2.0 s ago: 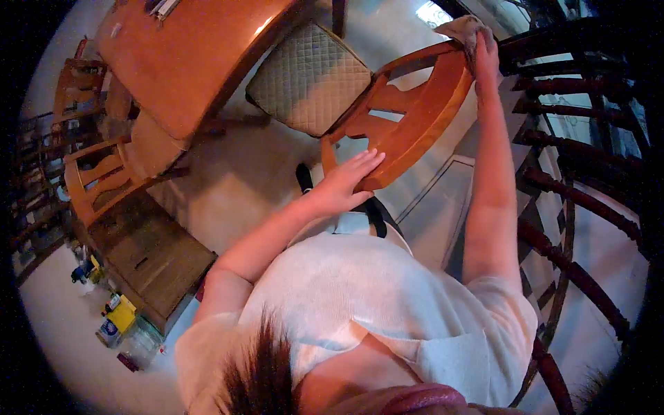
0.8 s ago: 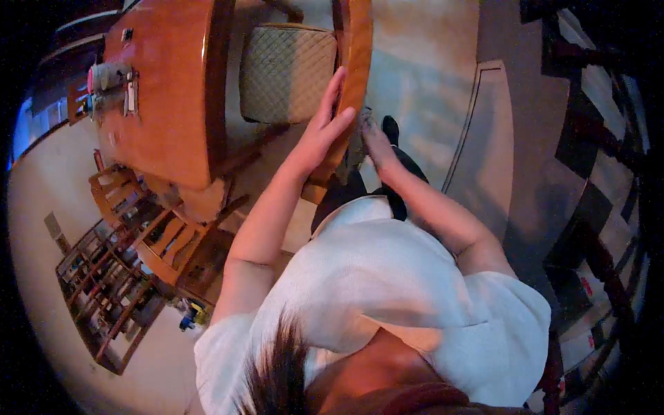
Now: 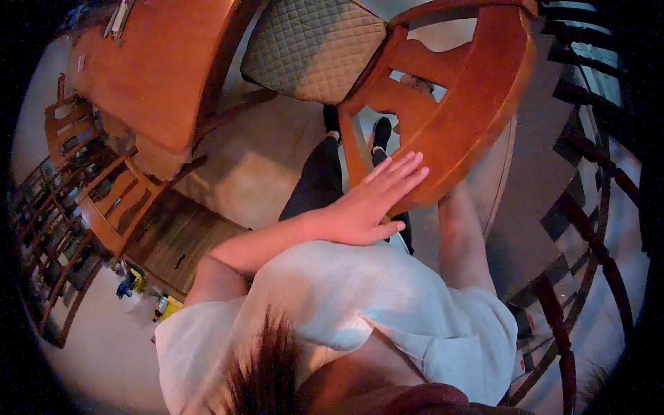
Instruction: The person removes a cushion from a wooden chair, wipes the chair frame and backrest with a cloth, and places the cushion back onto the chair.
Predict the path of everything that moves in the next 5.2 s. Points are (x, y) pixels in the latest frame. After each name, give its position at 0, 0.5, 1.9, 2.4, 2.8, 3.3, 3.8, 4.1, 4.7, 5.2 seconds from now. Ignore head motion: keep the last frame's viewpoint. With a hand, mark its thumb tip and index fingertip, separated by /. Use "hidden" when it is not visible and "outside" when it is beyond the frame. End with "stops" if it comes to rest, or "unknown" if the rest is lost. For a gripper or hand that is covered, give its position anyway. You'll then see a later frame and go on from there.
grey cleaning cloth: hidden hidden hidden (537, 164) (298, 83) (430, 123) (418, 84) (406, 86) (384, 84) (403, 34)
left hand: (405, 222)/(429, 166) (399, 229)/(424, 168) (395, 234)/(420, 176) (344, 105)/(364, 81) (296, 75)/(322, 61) (409, 126)/(418, 97) (417, 94)/(416, 79) (411, 102)/(415, 92) (383, 74)/(384, 71) (403, 35)/(412, 34)

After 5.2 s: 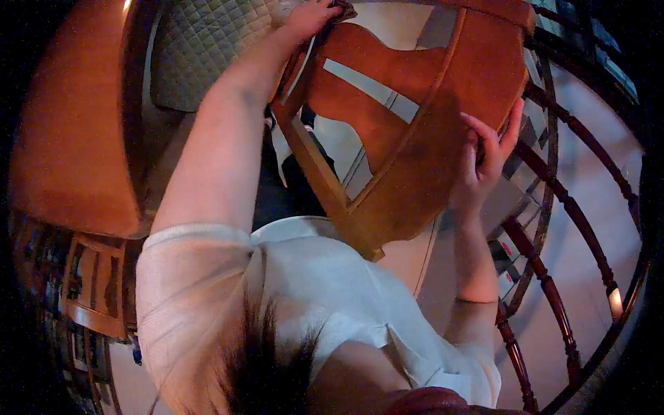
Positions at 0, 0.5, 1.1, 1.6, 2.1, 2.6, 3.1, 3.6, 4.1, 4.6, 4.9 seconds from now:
grey cleaning cloth: (334, 10) (300, 84) (317, 61) (299, 101) (279, 142) (284, 126) (319, 166) (290, 127) (300, 229) (348, 203) (357, 209)
wooden chair with quilted cushion: (353, 88) (353, 88) (353, 88) (353, 88) (353, 88) (353, 88) (353, 88) (353, 88) (353, 88) (353, 88) (308, 148)
left hand: (336, 12)/(345, 8) (297, 83)/(306, 70) (311, 69)/(325, 60) (302, 103)/(312, 98) (277, 121)/(283, 107) (286, 98)/(279, 91) (326, 156)/(332, 146) (312, 117)/(308, 113) (269, 215)/(289, 197) (315, 228)/(313, 211) (387, 246)/(390, 211)
right hand: (475, 134)/(467, 114) (473, 135)/(467, 115) (481, 131)/(472, 115) (482, 129)/(472, 115) (481, 129)/(472, 115) (474, 131)/(466, 116) (477, 130)/(469, 116) (481, 138)/(475, 123) (479, 156)/(478, 122) (363, 199)/(353, 184) (357, 217)/(359, 191)

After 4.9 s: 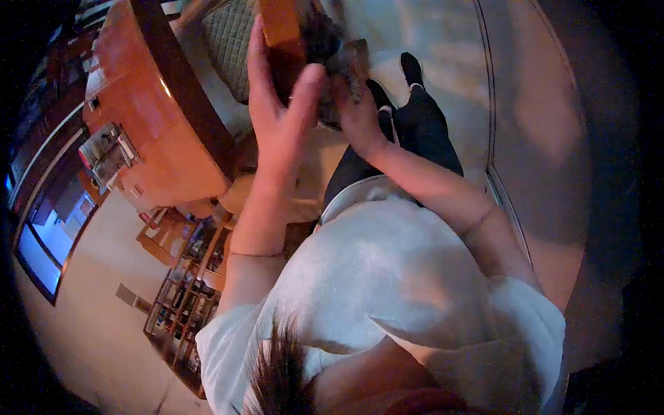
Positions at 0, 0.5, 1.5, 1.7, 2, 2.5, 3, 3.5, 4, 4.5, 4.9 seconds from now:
grey cleaning cloth: (340, 73) (343, 55) outside outside outside outside outside outside (341, 48) (354, 42) outside
wooden chair with quilted cushion: (280, 52) (277, 33) (261, 0) outside outside outside outside outside outside outside outside
left hand: (303, 72)/(261, 31) (308, 85)/(253, 34) (318, 82)/(272, 49) (319, 84)/(277, 49) (298, 98)/(288, 94) (308, 151)/(286, 136) (303, 111)/(271, 94) (293, 70)/(250, 52) (288, 39)/(237, 16) (297, 12)/outside (321, 38)/outside
right hand: (332, 78)/(337, 53) (328, 48)/(329, 46) unknown

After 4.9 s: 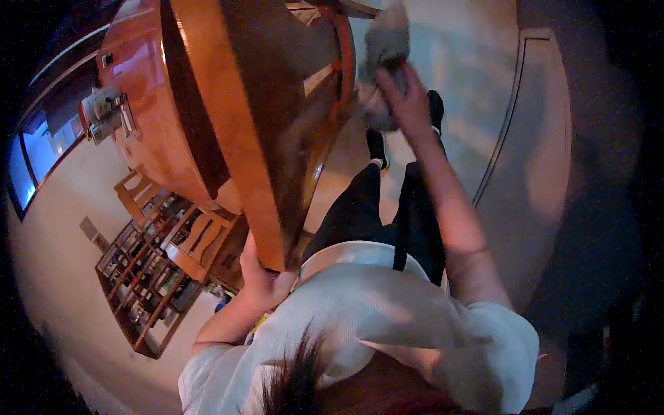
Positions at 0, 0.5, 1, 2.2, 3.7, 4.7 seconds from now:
grey cleaning cloth: (384, 62) (280, 16) (192, 124) (270, 273) (352, 87) (309, 119)
wooden chair with quilted cushion: (290, 88) (286, 128) (294, 151) (270, 192) (298, 162) (273, 186)
left hand: (293, 249)/(260, 220) (304, 272)/(281, 237) (316, 292)/(298, 274) (251, 310)/(269, 275) (250, 257)/(281, 256) (267, 267)/(284, 276)
right hand: (377, 66)/(390, 49) outside (181, 160)/(202, 98) (276, 315)/(270, 276) (363, 97)/(354, 95) (301, 131)/(311, 119)

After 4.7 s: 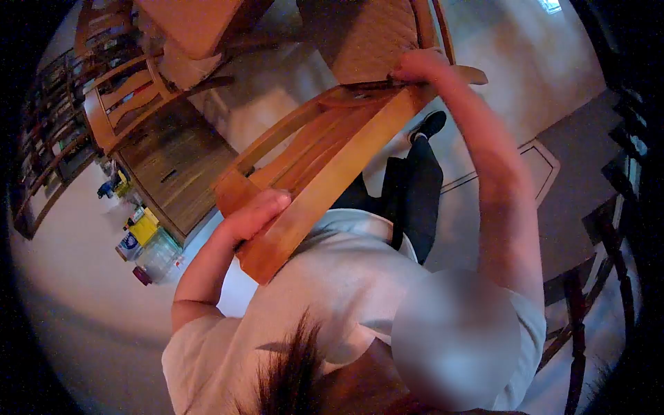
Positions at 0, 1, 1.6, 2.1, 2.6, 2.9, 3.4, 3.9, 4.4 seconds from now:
grey cleaning cloth: (407, 68) (477, 74) (453, 78) (477, 72) (481, 108) (452, 66) (444, 112) (444, 42) outside
wooden chair with quilted cushion: (358, 104) (390, 78) (388, 77) (384, 75) (375, 77) (369, 81) (383, 82) (385, 80) (378, 81)
left hand: (285, 196)/(287, 212) (298, 194)/(284, 187) (295, 200)/(288, 196) (299, 193)/(282, 194) (287, 204)/(277, 201) (273, 213)/(268, 211) (290, 206)/(280, 209) (302, 204)/(290, 204) (309, 212)/(290, 202)
right hand: (392, 70)/(405, 69) (467, 63)/(474, 65) (465, 81)/(469, 83) (455, 60)/(457, 66) (490, 109)/(484, 102) (467, 85)/(462, 77) (458, 104)/(459, 105) (441, 62)/(440, 41) outside

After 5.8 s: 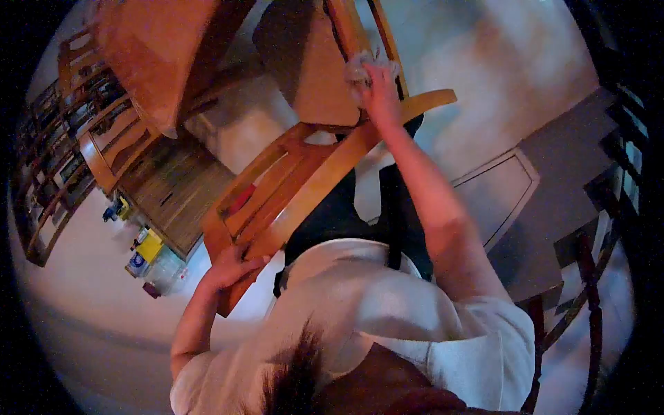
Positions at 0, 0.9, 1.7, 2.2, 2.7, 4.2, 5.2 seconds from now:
grey cleaning cloth: (365, 75) outside (379, 4) (436, 3) outside outside outside
wooden chair with quilted cushion: (327, 135) (347, 124) (351, 106) (350, 131) (342, 148) (344, 134) (335, 103)
left hand: (265, 257)/(257, 249) (295, 266)/(280, 263) (318, 228)/(287, 230) (298, 271)/(280, 261) (293, 288)/(278, 281) (294, 263)/(287, 272) (323, 225)/(301, 238)
right hand: (368, 85)/(369, 66) outside outside outside outside outside outside

